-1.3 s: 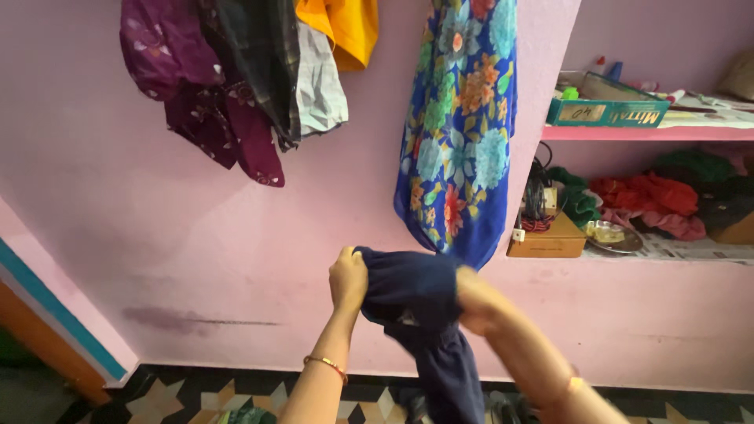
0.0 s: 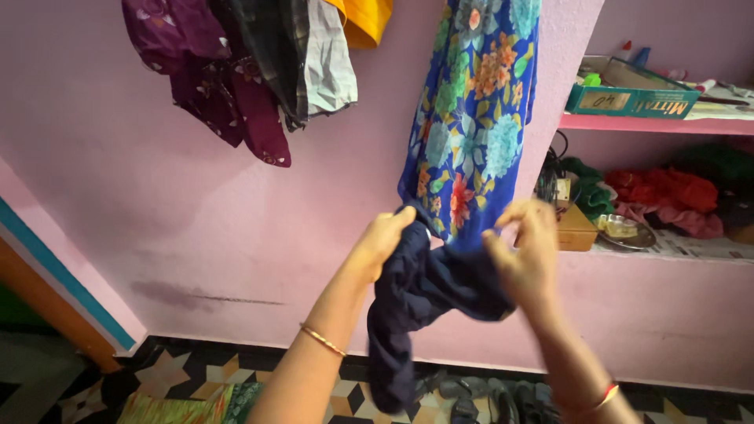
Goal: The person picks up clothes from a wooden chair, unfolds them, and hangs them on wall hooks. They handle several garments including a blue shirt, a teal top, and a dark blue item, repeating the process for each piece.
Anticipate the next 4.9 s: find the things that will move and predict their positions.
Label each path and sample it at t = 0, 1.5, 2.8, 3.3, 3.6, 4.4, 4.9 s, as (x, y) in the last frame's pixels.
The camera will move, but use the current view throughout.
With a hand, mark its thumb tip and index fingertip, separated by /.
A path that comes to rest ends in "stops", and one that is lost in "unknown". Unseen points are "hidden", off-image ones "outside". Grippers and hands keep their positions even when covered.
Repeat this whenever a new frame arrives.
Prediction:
navy blue shorts: (424, 289) (415, 263) (458, 292) (481, 296) (457, 309) (480, 248) (431, 169)
left hand: (412, 208)/(422, 227) (343, 150)/(393, 174) (463, 187)/(434, 166) (474, 225)/(483, 207) (449, 193)/(466, 212) (490, 125)/(489, 75) (503, 18)/outside
right hand: (491, 239)/(505, 230) (514, 240)/(514, 195) (533, 157)/(525, 120) (527, 172)/(504, 169) (504, 204)/(495, 217) (546, 155)/(492, 125) (408, 209)/(517, 84)

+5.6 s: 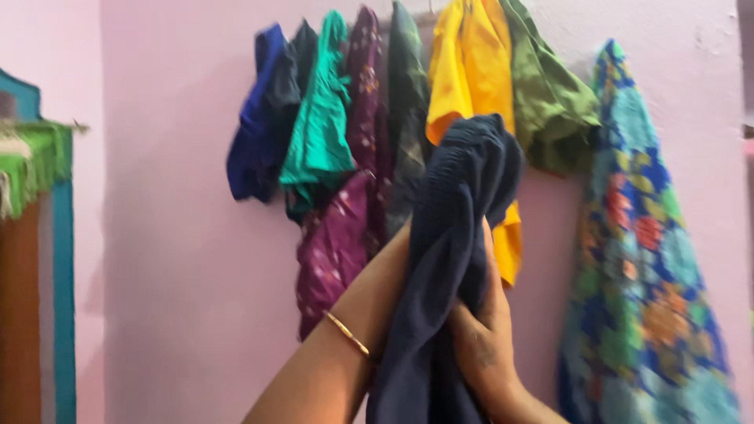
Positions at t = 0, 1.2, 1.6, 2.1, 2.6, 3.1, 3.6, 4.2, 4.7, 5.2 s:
navy blue shorts: (448, 253) (458, 139) (536, 92) (524, 52) (544, 77) (550, 73) (524, 94) (478, 86) (499, 98) (552, 75)
left hand: (514, 177)/(518, 156) (445, 56)/(458, 47) (456, 51)/(462, 43) (437, 84)/(447, 80) (432, 75)/(442, 69) (442, 54)/(443, 50) outside outside outside (478, 90)/(486, 80)
right hand: (450, 293)/(476, 239) (444, 99)/(462, 72) (501, 4)/outside outside outside (506, 10)/outside (482, 16)/(475, 0) (443, 34)/outside (469, 46)/outside outside

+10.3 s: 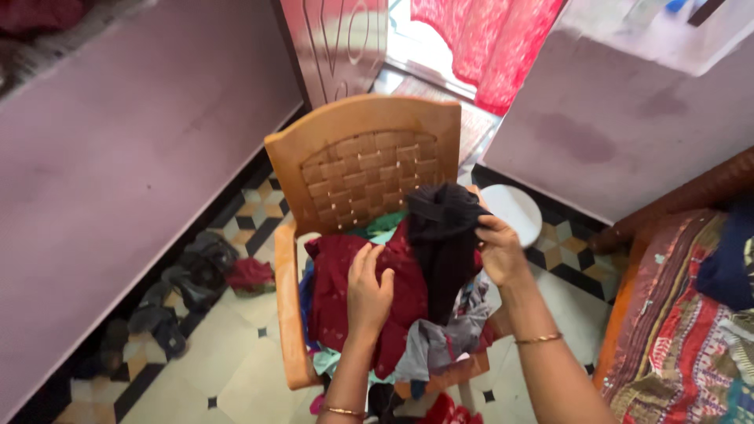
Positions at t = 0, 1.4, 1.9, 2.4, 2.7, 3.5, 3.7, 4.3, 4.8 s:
black shorts: (444, 236) (436, 333) (395, 356) (367, 326) (406, 250) (313, 357) (326, 347) (415, 336) (421, 334)
left hand: (388, 269)/(378, 244) (461, 303)/(458, 296) (515, 397)/(525, 373) (303, 252)/(290, 243) (360, 241)/(363, 245) (404, 243)/(406, 253) (460, 271)/(442, 281) (502, 347)/(468, 316) (423, 284)/(418, 281)
right hand: (480, 231)/(481, 220) (417, 279)/(409, 288) (366, 284)/(359, 278) (416, 278)/(384, 254) (401, 273)/(410, 266) (416, 264)/(416, 280) (396, 258)/(397, 265) (383, 265)/(368, 241) (400, 261)/(353, 231)

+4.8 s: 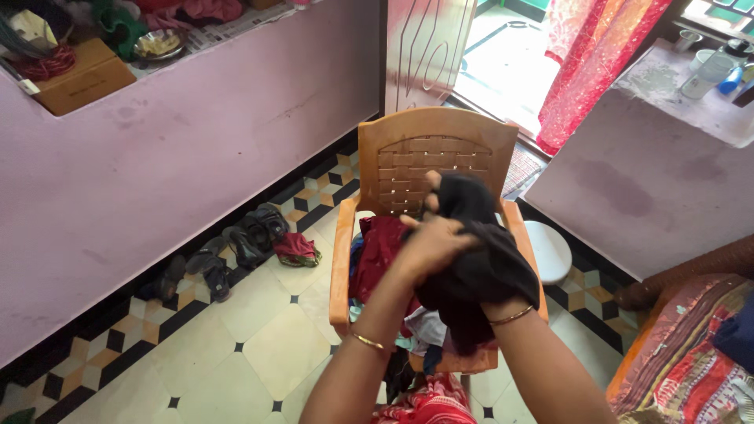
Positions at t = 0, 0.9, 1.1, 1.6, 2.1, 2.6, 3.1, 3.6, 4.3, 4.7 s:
black shorts: (474, 261) (390, 217) (386, 223) (456, 262) (371, 299) (273, 292) hidden hidden hidden hidden
left hand: (476, 238)/(469, 242) (415, 172)/(441, 170) (439, 185)/(436, 171) (420, 223)/(440, 214) (342, 222)/(380, 197) (202, 218)/(177, 136) unknown
right hand: (467, 211)/(435, 187) (441, 244)/(451, 198) (446, 201)/(448, 186) (467, 178)/(465, 151) (408, 192)/(383, 182) (243, 173)/(221, 110) outside outside outside outside

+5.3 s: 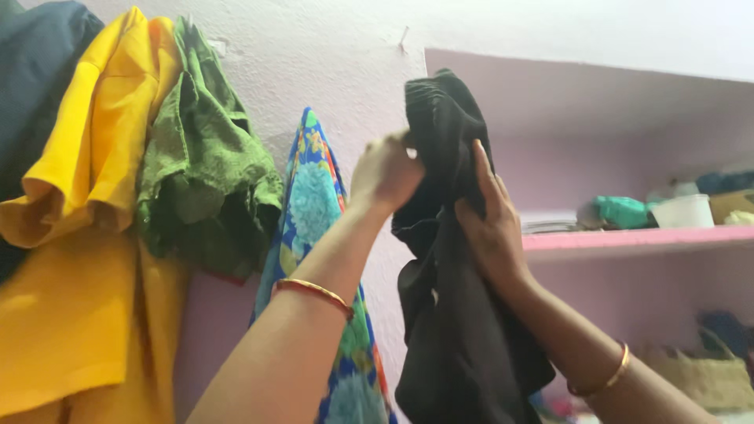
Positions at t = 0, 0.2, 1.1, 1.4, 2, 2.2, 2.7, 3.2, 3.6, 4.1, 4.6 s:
black shorts: (459, 253) (465, 235) (429, 110) (425, 113) (453, 118) (456, 142) (456, 142) hidden hidden hidden hidden
left hand: (423, 146)/(429, 137) (417, 162)/(420, 146) (419, 200)/(417, 171) (407, 182)/(405, 177) (381, 145)/(379, 140) (376, 117)/(372, 104) (450, 199)/(436, 144) outside unknown
right hand: (461, 207)/(484, 141) (469, 162)/(488, 104) (448, 43)/(445, 9) (431, 62)/(429, 54) (403, 102)/(413, 57) (403, 128)/(413, 83) (441, 211)/(440, 151) outside unknown

